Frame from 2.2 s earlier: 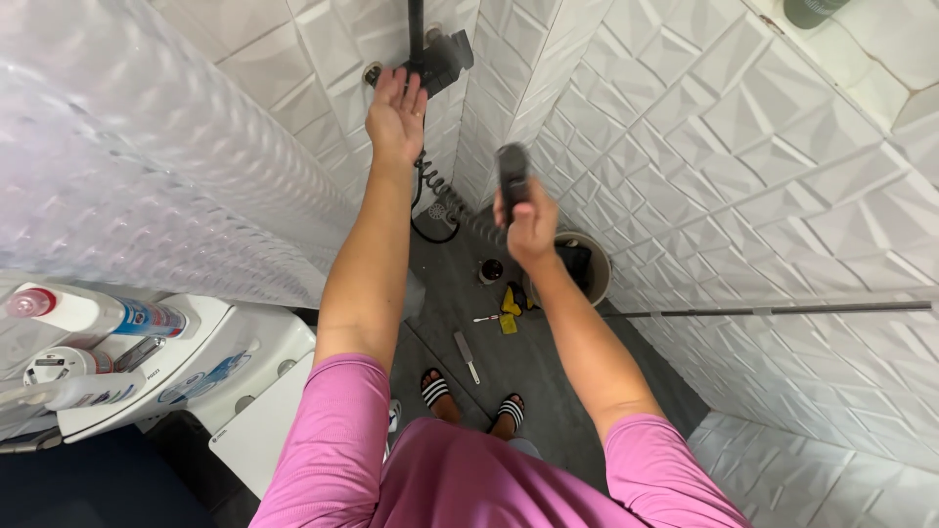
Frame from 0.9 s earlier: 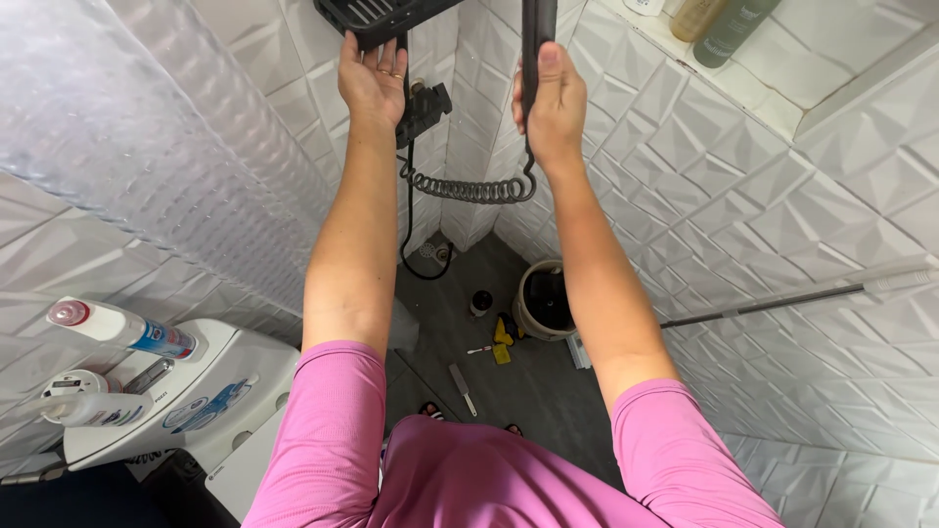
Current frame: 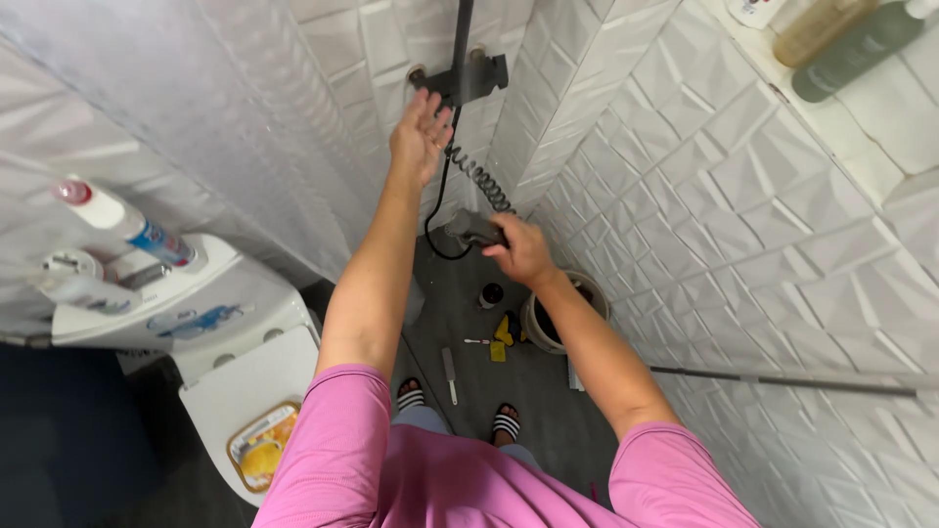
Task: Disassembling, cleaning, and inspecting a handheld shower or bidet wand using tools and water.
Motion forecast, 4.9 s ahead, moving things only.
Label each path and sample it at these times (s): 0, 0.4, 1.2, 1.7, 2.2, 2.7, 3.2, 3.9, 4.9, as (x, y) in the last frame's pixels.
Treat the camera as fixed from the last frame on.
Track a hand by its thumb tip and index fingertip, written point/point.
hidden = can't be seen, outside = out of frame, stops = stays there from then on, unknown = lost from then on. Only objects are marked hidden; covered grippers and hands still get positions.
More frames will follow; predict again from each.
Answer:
dark grey handheld shower wand: (481, 230) (517, 224) (548, 216) (522, 211) (504, 211) (502, 211) (500, 214) (509, 213) (491, 204)
dark coiled hose: (483, 180) (482, 168) (478, 184) (444, 184) (435, 179) (438, 178) (437, 178) (427, 174) (424, 176)
left hand: (419, 101)/(426, 90) (472, 213)/(467, 200) (537, 256)/(529, 251) (499, 238)/(493, 221) (437, 232)/(417, 221) (433, 236)/(421, 221) (431, 232)/(411, 213) (428, 230)/(409, 211) (417, 230)/(400, 214)
right hand: (487, 238)/(501, 209) (514, 241)/(512, 224) (553, 222)/(530, 219) (546, 209)/(516, 204) (528, 208)/(500, 200) (524, 210)/(496, 202) (522, 213)/(496, 204) (530, 216)/(504, 204) (514, 205)/(485, 196)

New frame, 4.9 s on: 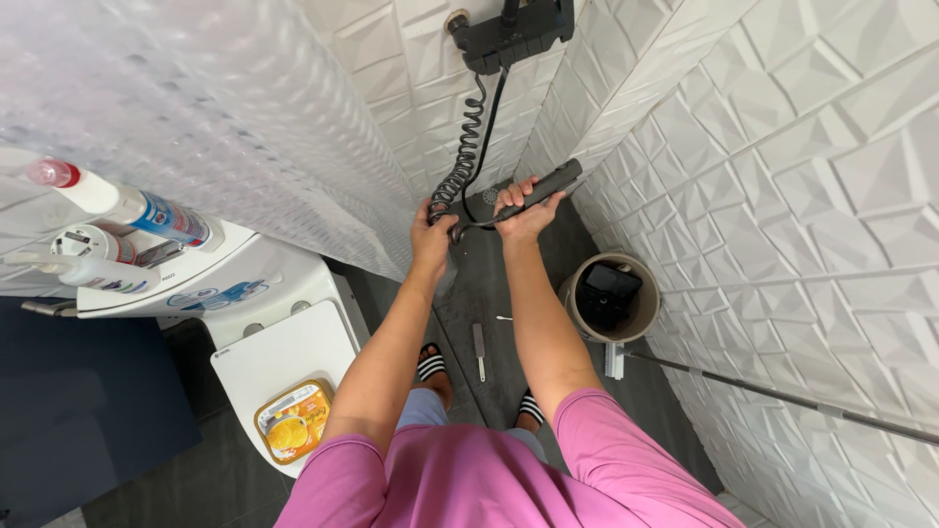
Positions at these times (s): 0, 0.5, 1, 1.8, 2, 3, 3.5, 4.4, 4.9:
dark grey handheld shower wand: (541, 189) (543, 193) (549, 195) (566, 203) (567, 208) (536, 217) (535, 226) (526, 243) (527, 246)
dark coiled hose: (465, 153) (469, 154) (475, 155) (589, 147) (587, 146) (561, 173) (564, 187) (552, 213) (552, 216)
left hand: (454, 216)/(435, 196) (456, 219)/(435, 197) (460, 222)/(441, 201) (530, 223)/(520, 212) (536, 230)/(521, 220) (505, 222)/(497, 214) (506, 230)/(497, 223) (502, 251)/(495, 239) (503, 253)/(496, 242)
right hand: (569, 192)/(536, 180) (570, 194)/(537, 182) (576, 196)/(542, 185) (554, 224)/(571, 199) (557, 225)/(571, 199) (528, 232)/(543, 210) (529, 243)/(539, 221) (520, 255)/(529, 235) (521, 259)/(529, 239)

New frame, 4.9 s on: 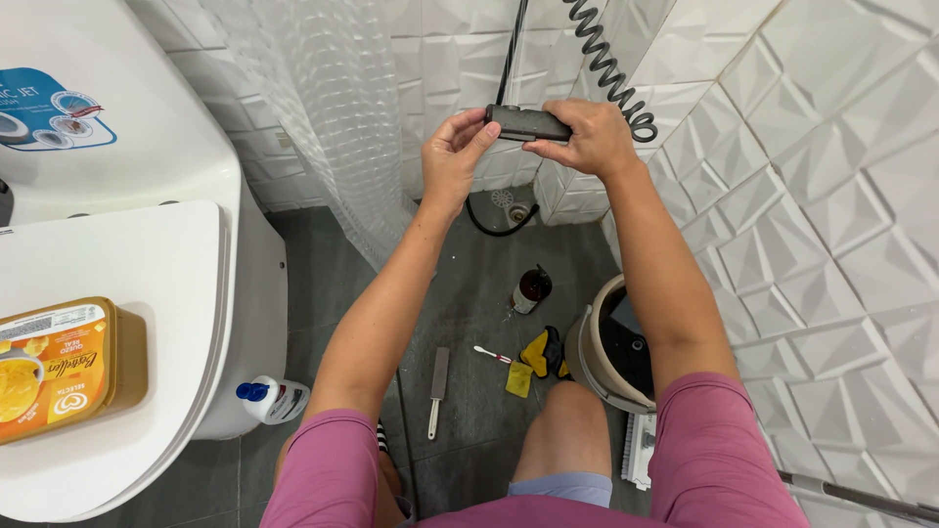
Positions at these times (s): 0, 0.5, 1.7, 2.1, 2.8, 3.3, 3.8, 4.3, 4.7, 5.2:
dark grey handheld shower wand: (540, 126) (540, 131) (550, 135) (534, 148) (517, 174) (518, 171) (515, 179) (526, 177) (527, 171) (537, 129)
dark coiled hose: (602, 59) (610, 67) (616, 83) (605, 87) (576, 65) (578, 67) (567, 64) (579, 61) (570, 73) (565, 20)
left hand: (493, 129)/(486, 113) (493, 133)/(486, 117) (504, 136)/(496, 119) (488, 150)/(480, 133) (474, 179)/(463, 164) (477, 176)/(466, 161) (472, 175)/(458, 170) (487, 176)/(472, 161) (495, 173)/(482, 149) (515, 141)/(508, 117)
right hand: (524, 151)/(546, 114) (525, 154)/(546, 117) (534, 159)/(559, 124) (520, 169)/(542, 133) (505, 196)/(522, 159) (506, 193)/(523, 155) (502, 201)/(519, 163) (510, 201)/(529, 162) (515, 191)/(530, 159) (528, 155)/(540, 121)

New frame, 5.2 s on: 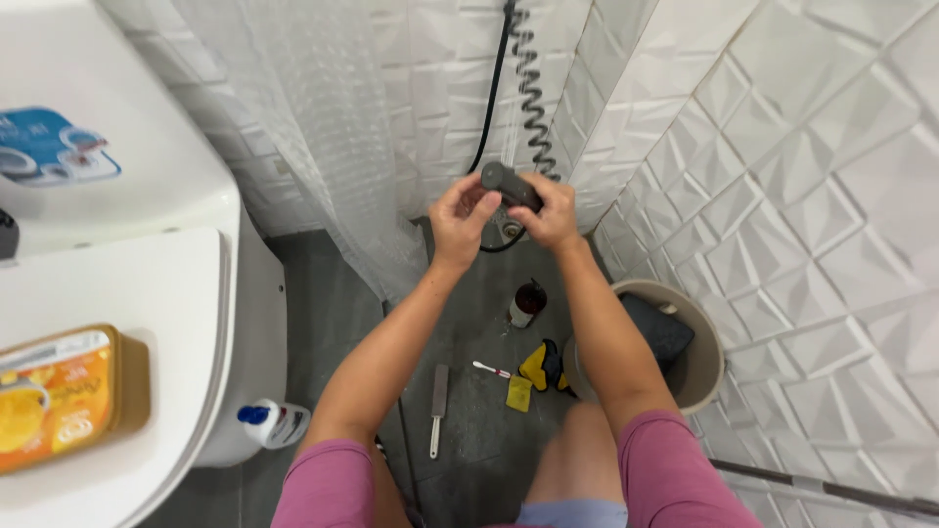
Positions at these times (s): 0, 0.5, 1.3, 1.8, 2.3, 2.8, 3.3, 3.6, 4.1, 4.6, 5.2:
dark grey handheld shower wand: (514, 188) (556, 21) outside outside hidden hidden hidden hidden outside outside outside
dark coiled hose: (531, 97) outside outside outside hidden hidden outside outside outside outside outside
left hand: (494, 199)/(487, 178) (528, 30)/(518, 13) outside outside outside outside unknown
right hand: (506, 211)/(516, 180) (546, 50)/(554, 32) outside unknown

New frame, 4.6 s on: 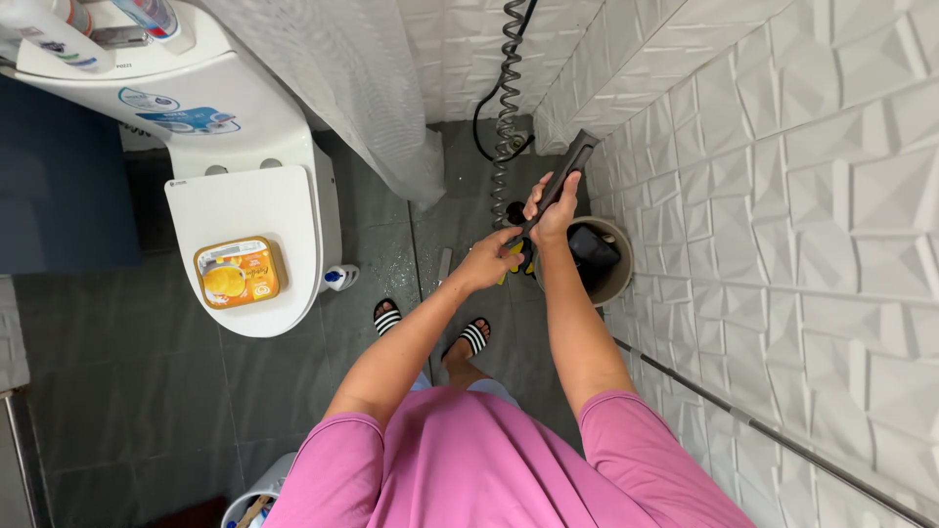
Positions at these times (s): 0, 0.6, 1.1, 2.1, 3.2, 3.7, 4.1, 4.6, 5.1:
dark grey handheld shower wand: (558, 183) (552, 209) (569, 226) (570, 226) (520, 138) (497, 109) (534, 93) (507, 95) (506, 88)
dark coiled hose: (506, 117) (504, 142) (508, 144) (508, 145) (533, 62) (530, 36) (521, 19) (529, 10) (523, 17)
left hand: (522, 257)/(520, 227) (519, 280)/(516, 253) (529, 288)/(528, 264) (529, 285)/(528, 263) outside outside outside outside outside
right hand: (582, 175)/(545, 179) (572, 201)/(540, 209) (592, 218)/(559, 224) (593, 217)/(559, 222) (530, 157)/(523, 161) (511, 125)/(510, 129) (526, 104)/(518, 112) (518, 108)/(509, 120) (505, 101)/(508, 112)

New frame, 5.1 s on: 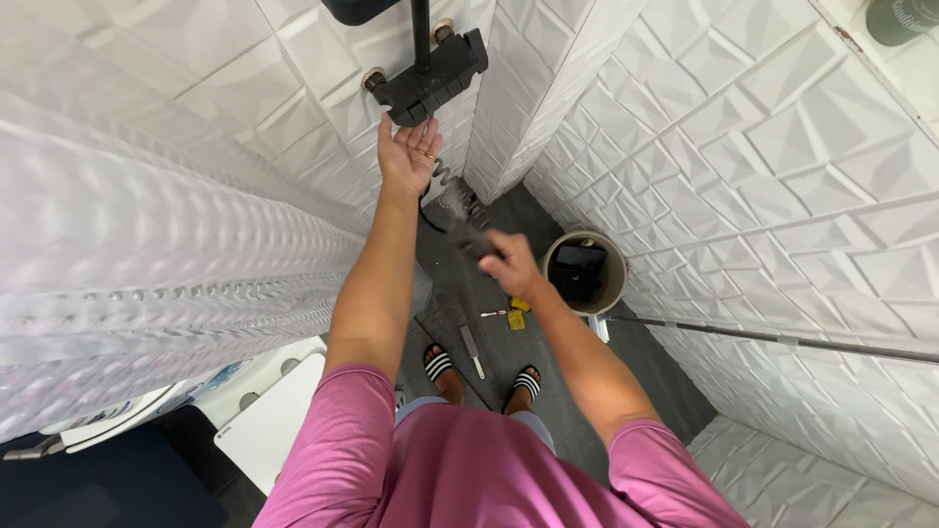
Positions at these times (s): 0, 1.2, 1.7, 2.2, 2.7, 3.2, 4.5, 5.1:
dark grey handheld shower wand: (475, 243) (454, 178) (497, 170) (462, 156) (498, 176) (486, 189) (469, 167) (482, 164)
dark coiled hose: (458, 191) (475, 182) (463, 159) (450, 150) (455, 182) (421, 201) (403, 203) (410, 196)
left hand: (383, 114)/(417, 114) (466, 191)/(462, 178) (509, 180)/(495, 172) (471, 163)/(456, 162) (508, 182)/(488, 172) (503, 195)/(475, 182) (481, 177)/(457, 161) (493, 175)/(469, 161)
right hand: (483, 259)/(484, 254) (494, 123)/(483, 136) (456, 85)/(463, 107) (471, 79)/(465, 86) (497, 54)/(443, 69) (496, 61)/(452, 82) (459, 80)/(449, 89) (479, 90)/(472, 94)

